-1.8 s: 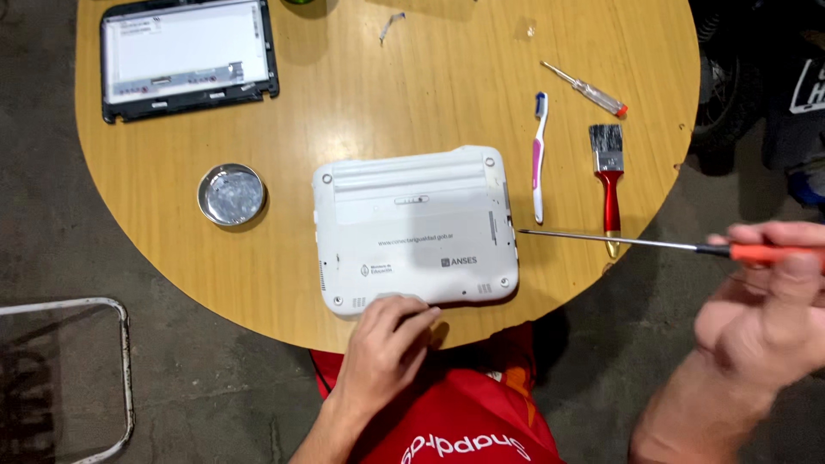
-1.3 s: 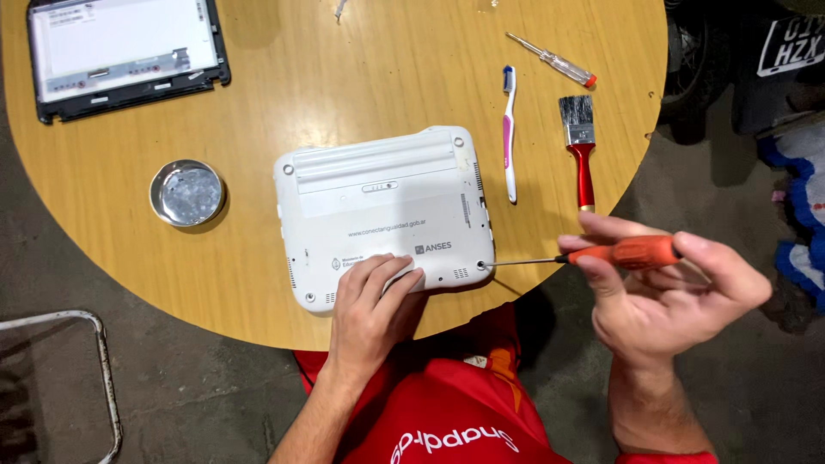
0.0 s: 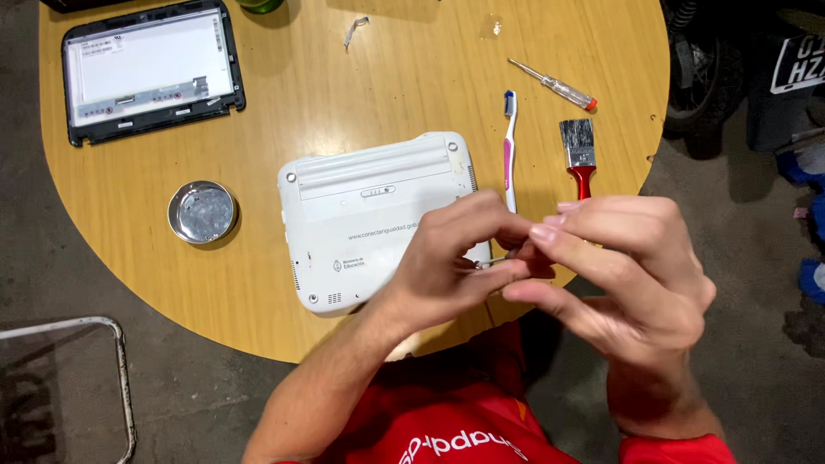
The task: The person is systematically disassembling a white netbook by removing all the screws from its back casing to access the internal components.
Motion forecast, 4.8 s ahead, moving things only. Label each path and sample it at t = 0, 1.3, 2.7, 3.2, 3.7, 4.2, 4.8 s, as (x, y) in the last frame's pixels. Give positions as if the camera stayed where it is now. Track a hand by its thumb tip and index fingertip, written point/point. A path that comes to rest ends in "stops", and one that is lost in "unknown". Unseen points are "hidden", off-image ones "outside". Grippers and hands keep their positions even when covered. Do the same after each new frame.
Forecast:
long orange-handled screwdriver: (516, 256) (520, 246) (512, 237) (523, 241) (516, 262) (519, 250) (508, 249)
left hand: (543, 263)/(544, 244) (506, 261)/(514, 256) (523, 225)/(498, 223) (522, 258)/(534, 224) (529, 254)/(499, 252) (505, 259)/(499, 260) (491, 267)/(481, 270)
right hand: (505, 293)/(533, 234) (548, 265)/(546, 236) (491, 297)/(527, 236) (539, 262)/(546, 233) (526, 275)/(530, 251) (558, 267)/(537, 247) (500, 256)/(491, 263)

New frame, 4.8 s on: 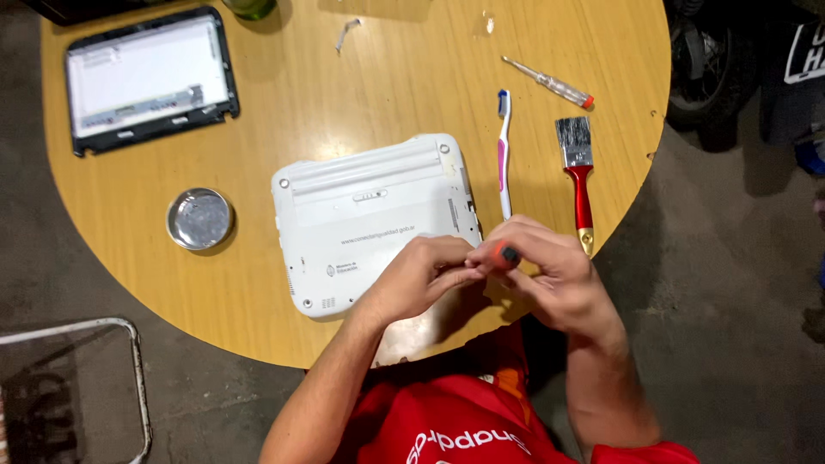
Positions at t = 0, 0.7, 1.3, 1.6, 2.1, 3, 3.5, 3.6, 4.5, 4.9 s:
long orange-handled screwdriver: (500, 256) (507, 228) (470, 236) (497, 255) (598, 213) (446, 172) (390, 175) (385, 175) (404, 236) (377, 280)
tiny dark screw: hidden hidden hidden hidden (472, 289) (337, 270) hidden hidden hidden hidden
left hand: (485, 274)/(475, 277) (482, 266)/(479, 258) (480, 263)/(465, 262) (478, 270)/(468, 271) (477, 306)/(464, 257) (344, 288)/(341, 277) (190, 239)/(187, 242) (188, 237)/(186, 243) (246, 290)/(247, 283) (279, 320)/(280, 314)
right hand: (488, 267)/(481, 273) (481, 256)/(488, 254) (466, 261)/(464, 263) (479, 267)/(470, 271) (527, 242)/(527, 225) (411, 202)/(408, 192) (368, 206)/(365, 199) (364, 208)/(361, 200) (360, 253)/(357, 256) (335, 300)/(328, 297)

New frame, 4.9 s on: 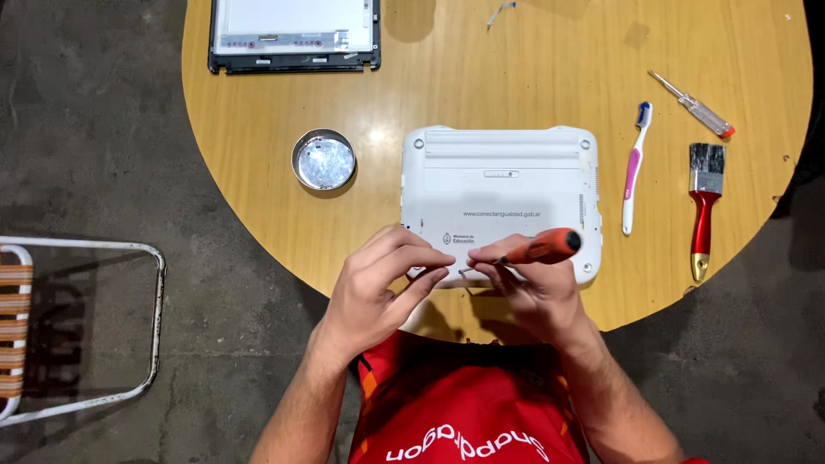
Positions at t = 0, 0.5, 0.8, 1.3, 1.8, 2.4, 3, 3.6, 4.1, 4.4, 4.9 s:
long orange-handled screwdriver: (528, 253) (502, 260) (516, 275) (496, 273) (497, 278) (477, 270) (486, 237) (487, 242) (625, 193) (616, 184) (587, 166)
tiny dark screw: (462, 273) hidden hidden hidden hidden hidden hidden hidden (484, 266) (482, 261) (463, 248)
left hand: (446, 268)/(453, 262) (504, 273)/(519, 215) (527, 268)/(519, 265) (483, 279)/(501, 269) (485, 281)/(489, 281) (491, 279)/(482, 276) (491, 268)/(475, 273) (496, 280)/(479, 274) (483, 285)/(479, 258) (489, 277)/(486, 260) (461, 253)/(462, 248)
right hand: (476, 264)/(471, 259) (476, 274)/(474, 280) (470, 286)/(473, 280) (487, 262)/(474, 280) (470, 270)/(484, 289) (466, 276)/(481, 287) (468, 273)/(487, 276) (462, 279)/(473, 278) (549, 227)/(539, 220) (551, 218)/(538, 210) (526, 201)/(517, 195)

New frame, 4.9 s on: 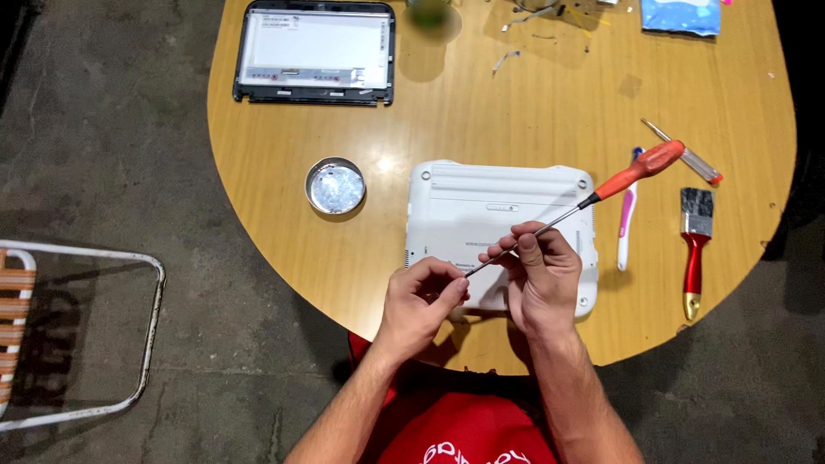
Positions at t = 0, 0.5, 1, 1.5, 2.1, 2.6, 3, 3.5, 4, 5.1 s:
long orange-handled screwdriver: (583, 205) (542, 198) (644, 246) (649, 288) (622, 291) (615, 294) (592, 285) (601, 284) (588, 261) (561, 234)
left hand: (463, 281)/(463, 276) (342, 199)/(334, 201) (365, 199)/(369, 199) (493, 249)/(506, 249) (648, 311)/(701, 281) (631, 298)/(611, 300) (587, 311)/(600, 309) (591, 312)/(593, 308) (568, 299)/(564, 287) (584, 255)/(560, 252)
right hand: (525, 234)/(517, 228) (492, 234)/(485, 231) (556, 265)/(551, 261) (575, 294)/(573, 287) (568, 310)/(562, 305) (568, 298)/(563, 314) (550, 302)/(541, 306) (559, 308)/(556, 309) (555, 295)/(544, 299) (561, 254)/(552, 266)

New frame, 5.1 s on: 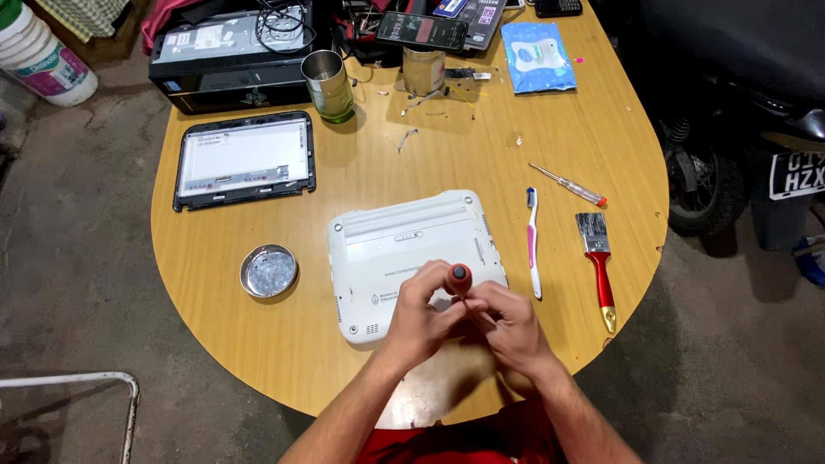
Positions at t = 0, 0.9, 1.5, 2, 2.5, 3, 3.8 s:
long orange-handled screwdriver: (459, 281) (498, 227) (435, 227) (421, 226) (404, 247) (371, 285) (347, 299)
left hand: (479, 296)/(458, 298) (405, 325)/(403, 313) (288, 294)/(290, 300) (259, 294)/(260, 292) (260, 287)/(267, 291) (285, 297)/(298, 273) (323, 303)/(329, 282)
right hand: (464, 299)/(461, 311) (443, 276)/(440, 270) (387, 274)/(385, 272) (380, 277)/(378, 276) (368, 293)/(366, 286) (348, 319)/(343, 312) (360, 326)/(341, 318)

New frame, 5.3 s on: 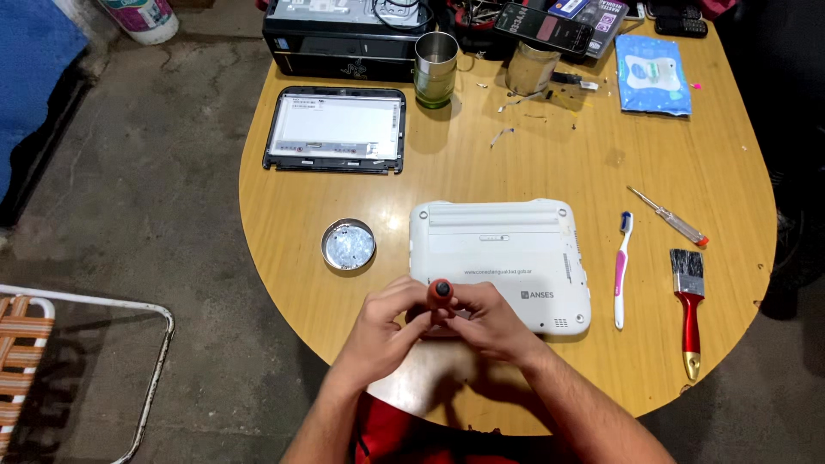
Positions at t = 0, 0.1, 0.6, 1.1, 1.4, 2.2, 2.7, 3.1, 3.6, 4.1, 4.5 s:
long orange-handled screwdriver: (441, 293) (442, 294) (445, 277) (514, 230) (516, 231) (505, 235) (592, 250) (699, 288) (696, 279) (673, 275) (657, 285)
left hand: (439, 309)/(441, 305) (434, 312)/(444, 304) (448, 310)/(430, 292) (438, 328)/(432, 307) (439, 320)/(436, 309) (346, 259)/(343, 262) (374, 297)/(380, 290) (415, 328)/(400, 298) (438, 339)/(413, 285) (429, 300)/(408, 267) (426, 306)/(405, 273)
right hand: (432, 309)/(438, 318) (438, 312)/(440, 318) (435, 305)/(434, 310) (469, 268)/(471, 260) (472, 267)/(474, 259) (460, 270)/(462, 262) (519, 282)/(522, 275) (628, 300)/(637, 297) (628, 295)/(631, 291) (610, 295)/(611, 292) (610, 315)/(610, 307)

